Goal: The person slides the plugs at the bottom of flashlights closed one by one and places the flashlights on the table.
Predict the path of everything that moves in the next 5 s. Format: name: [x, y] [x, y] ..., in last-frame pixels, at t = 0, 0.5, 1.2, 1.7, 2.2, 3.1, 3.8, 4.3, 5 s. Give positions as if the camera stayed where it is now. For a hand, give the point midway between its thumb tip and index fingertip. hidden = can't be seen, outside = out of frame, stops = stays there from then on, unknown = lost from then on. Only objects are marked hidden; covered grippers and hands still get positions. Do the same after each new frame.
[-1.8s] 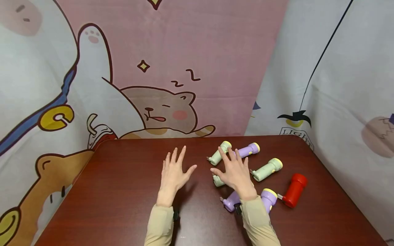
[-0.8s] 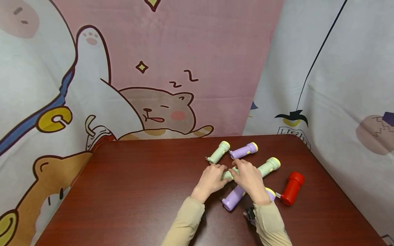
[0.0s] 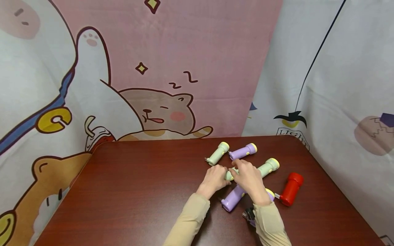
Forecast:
pale green flashlight: [225, 177] [224, 172] [206, 163] [198, 158] [193, 158] stops
left hand: [230, 181] [227, 177] [211, 162] [200, 158] [195, 158] [195, 159] stops
right hand: [234, 168] [230, 166] [222, 165] [214, 165] [204, 169] stops

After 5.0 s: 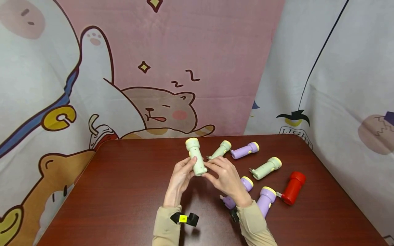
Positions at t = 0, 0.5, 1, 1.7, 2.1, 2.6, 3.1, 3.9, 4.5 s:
pale green flashlight: [196, 156] [196, 157] [197, 158] [195, 158] [188, 156] [169, 155] [150, 156] [131, 161] [132, 162]
left hand: [200, 158] [200, 159] [201, 159] [198, 159] [192, 157] [172, 154] [153, 157] [134, 162] [133, 162]
right hand: [205, 170] [204, 170] [203, 171] [202, 171] [213, 164] [246, 156] [252, 159] [253, 164] [253, 168]

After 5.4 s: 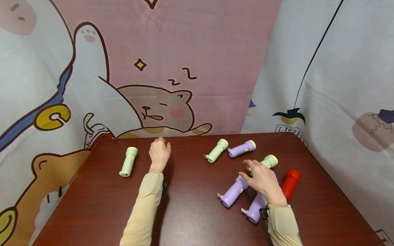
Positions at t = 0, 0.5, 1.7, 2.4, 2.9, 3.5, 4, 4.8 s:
pale green flashlight: [217, 151] [217, 151] [217, 151] [215, 149] [214, 146] [212, 146] [209, 147] [204, 149]
left hand: [168, 143] [207, 146] [219, 156] [217, 155] [217, 151] [215, 150] [212, 151] [206, 153]
right hand: [244, 169] [242, 169] [241, 168] [237, 167] [230, 164] [222, 164] [217, 164] [214, 164]

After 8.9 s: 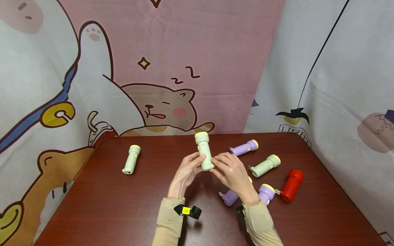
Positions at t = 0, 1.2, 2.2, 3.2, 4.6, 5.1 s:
pale green flashlight: [204, 151] [204, 152] [206, 152] [205, 153] [148, 152] [146, 157]
left hand: [208, 155] [209, 157] [210, 156] [209, 157] [150, 154] [148, 159]
right hand: [212, 166] [211, 167] [212, 166] [212, 168] [219, 164] [221, 164]

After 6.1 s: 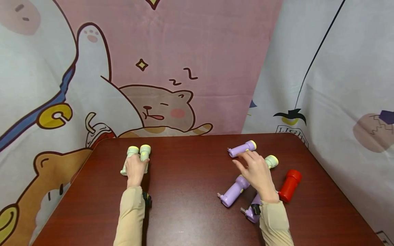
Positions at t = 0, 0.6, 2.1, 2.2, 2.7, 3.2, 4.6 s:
purple flashlight: [235, 191] [235, 191] [236, 191] [236, 191] [233, 185] [225, 172] [204, 159]
left hand: [146, 161] [180, 152] [239, 195] [238, 194] [236, 188] [228, 172] [207, 158]
right hand: [238, 160] [252, 158] [255, 159] [255, 159] [251, 159] [242, 160] [212, 170]

